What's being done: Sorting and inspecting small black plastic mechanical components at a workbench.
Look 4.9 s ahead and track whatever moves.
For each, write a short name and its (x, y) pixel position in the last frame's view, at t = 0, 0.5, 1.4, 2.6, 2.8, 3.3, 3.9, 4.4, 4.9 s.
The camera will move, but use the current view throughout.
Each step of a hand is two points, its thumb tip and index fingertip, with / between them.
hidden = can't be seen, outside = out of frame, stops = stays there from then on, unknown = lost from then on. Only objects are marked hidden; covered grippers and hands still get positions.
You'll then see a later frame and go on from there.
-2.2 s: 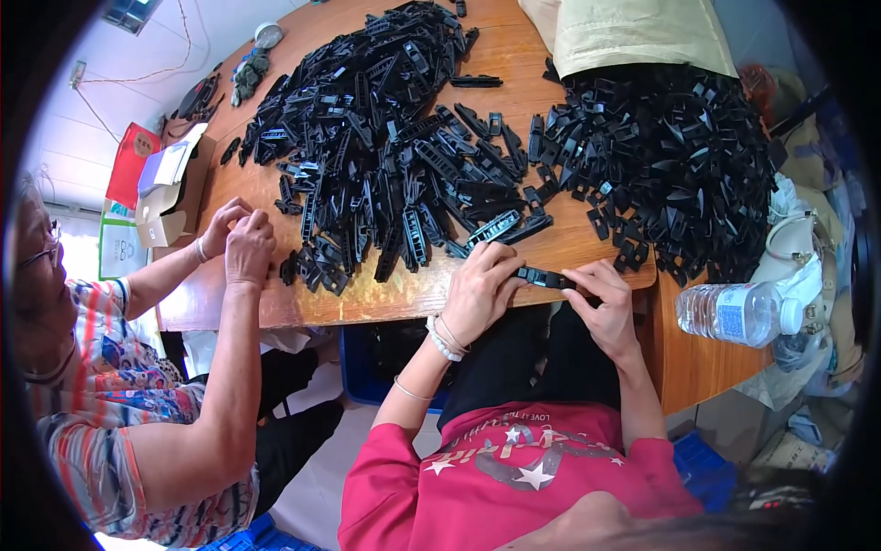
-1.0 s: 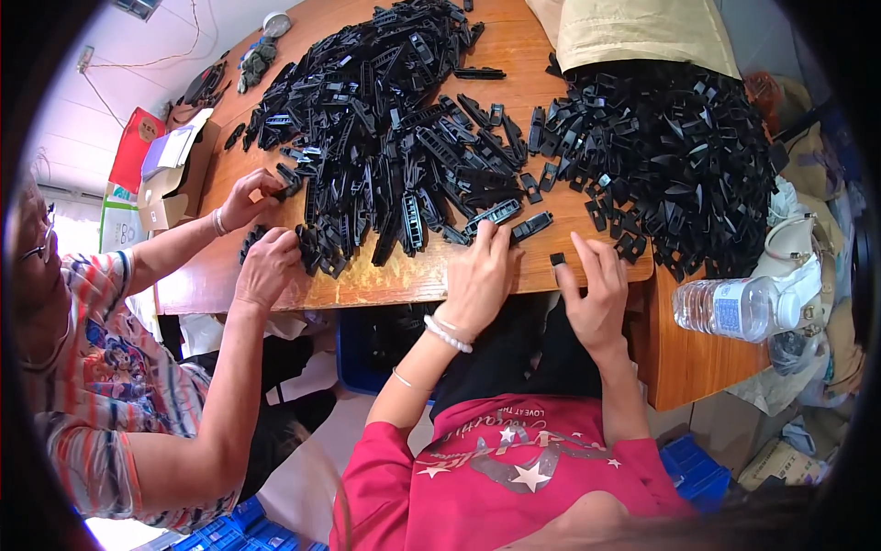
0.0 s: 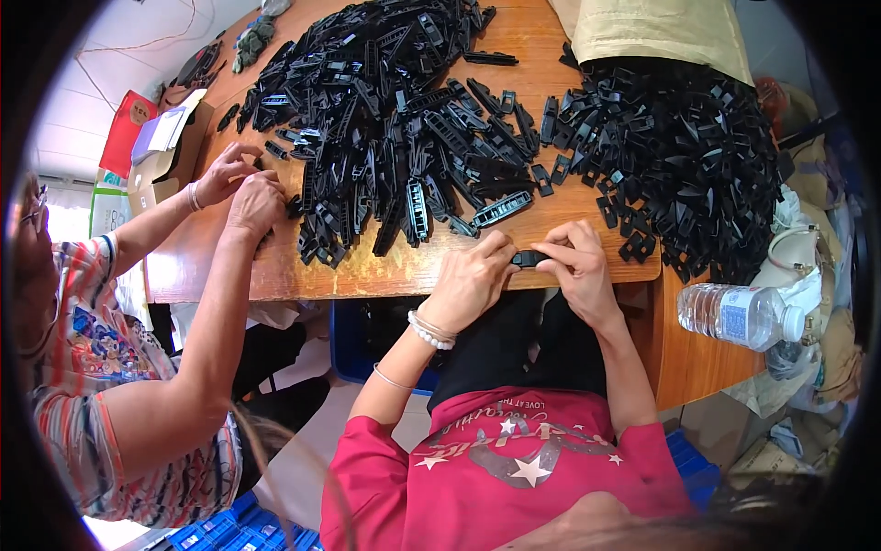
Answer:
long black ribbed plastic base: (501, 208) (501, 208) (524, 246) hidden hidden hidden hidden hidden hidden
small black plastic clip: hidden (627, 247) (544, 238) hidden hidden hidden hidden hidden hidden
long black plastic base: (505, 187) (505, 187) (505, 187) (504, 163) (526, 208) (513, 261) (510, 264) hidden hidden
small black plastic clip: hidden hidden hidden (571, 237) (577, 236) (535, 256) (520, 263) hidden hidden
long black plastic base: hidden hidden hidden hidden hidden (455, 223) (455, 223) (455, 223) (498, 250)
small black plastic clip: hidden hidden hidden hidden hidden (563, 195) (563, 195) (559, 193) (554, 237)
left hand: (511, 272)/(512, 255) (454, 285)/(451, 264) (509, 257)/(511, 238) (514, 194)/(510, 181) (532, 222)/(530, 189) (511, 279)/(505, 253) (500, 275)/(503, 258) (434, 267)/(440, 242) (484, 255)/(488, 231)
right hand: (540, 268)/(538, 246) (617, 244)/(627, 240) (558, 248)/(558, 232) (575, 245)/(579, 227) (581, 251)/(588, 234) (549, 266)/(548, 246) (534, 274)/(530, 255) (566, 203)/(570, 196) (557, 249)/(559, 232)

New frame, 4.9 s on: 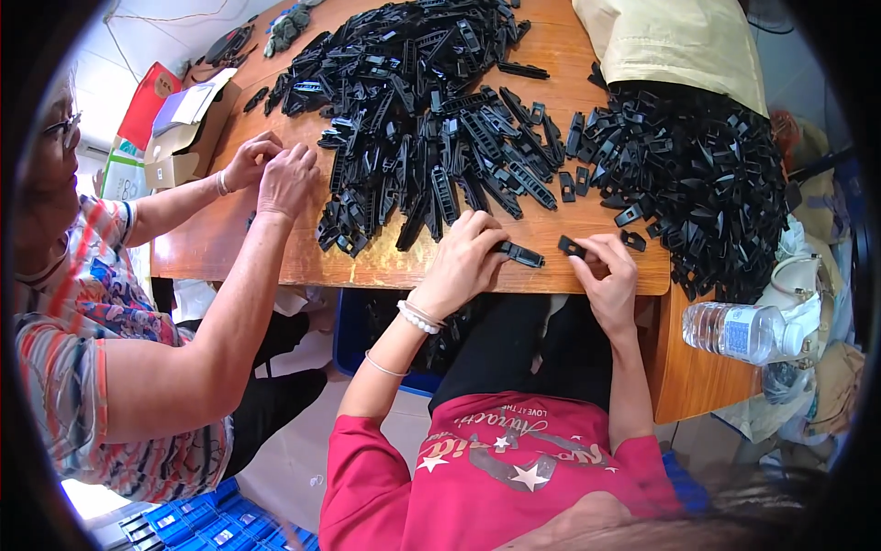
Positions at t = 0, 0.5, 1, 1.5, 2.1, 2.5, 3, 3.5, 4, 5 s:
small black plastic clip: (571, 247) (530, 259) hidden hidden hidden hidden hidden hidden hidden hidden
long black plastic base: (504, 200) (504, 200) (500, 196) (525, 248) (484, 324) hidden hidden hidden hidden hidden
small black plastic clip: (567, 186) (567, 186) (579, 205) (554, 240) (499, 324) hidden hidden hidden hidden hidden
long black ribbed plastic base: (533, 186) (533, 186) (533, 186) (533, 186) (533, 186) (540, 184) (531, 253) (491, 253) hidden hidden
small black plastic clip: (633, 240) (633, 240) (633, 240) (633, 240) (633, 240) (615, 240) (558, 250) (501, 258) hidden hidden
long black plastic base: hidden hidden hidden hidden hidden hidden (508, 182) (508, 182) (528, 215) hidden
small black plastic clip: hidden hidden hidden (585, 194) (585, 194) (585, 194) (585, 194) (588, 188) (599, 222) hidden
left hand: (503, 258)/(509, 236) (504, 267)/(507, 247) (503, 227)/(503, 215) (507, 257)/(505, 241) (459, 327)/(460, 312) (526, 215)/(546, 195) (515, 262)/(516, 245) (489, 223)/(492, 238) (515, 239)/(516, 223) (456, 304)/(451, 281)
right hand: (573, 259)/(576, 242) (552, 247)/(554, 232) (567, 212)/(576, 203) (562, 252)/(564, 234) (583, 270)/(587, 259) (622, 248)/(624, 243) (566, 261)/(565, 240) (583, 206)/(588, 194) (606, 218)/(595, 207) (625, 221)/(638, 207)

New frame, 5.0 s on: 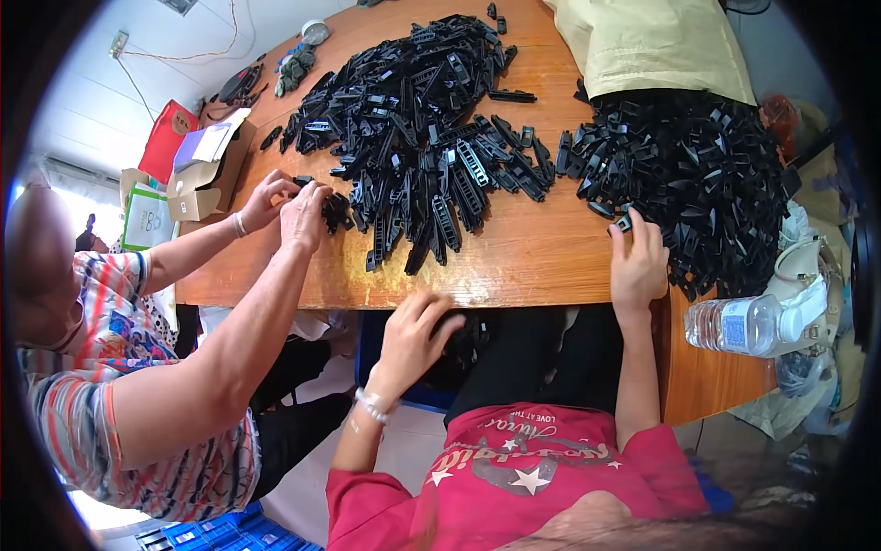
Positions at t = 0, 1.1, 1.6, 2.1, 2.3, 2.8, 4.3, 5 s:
small black plastic clip: (624, 222) (568, 275) (555, 268) hidden hidden hidden hidden hidden
long black plastic base: hidden (549, 223) (549, 223) (548, 217) (564, 227) (560, 263) hidden hidden
small black plastic clip: hidden (580, 222) (580, 222) (582, 225) (608, 232) (578, 265) hidden hidden
long black plastic base: hidden (490, 228) (490, 228) (490, 228) (490, 228) (490, 228) (537, 272) (531, 265)
small black plastic clip: hidden hidden hidden hidden hidden (606, 219) (578, 226) (551, 273)
left hand: (459, 322)/(453, 301) (533, 267)/(535, 252) (542, 272)/(540, 257) (574, 235)/(559, 219) (560, 245)/(554, 226) (544, 268)/(550, 252) (527, 281)/(531, 257) (528, 279)/(527, 266)
right hand: (615, 229)/(627, 214) (568, 290)/(575, 271) (554, 280)/(562, 264) (584, 229)/(588, 224) (597, 241)/(607, 220) (582, 275)/(583, 256) (585, 233)/(583, 217) (560, 282)/(562, 263)

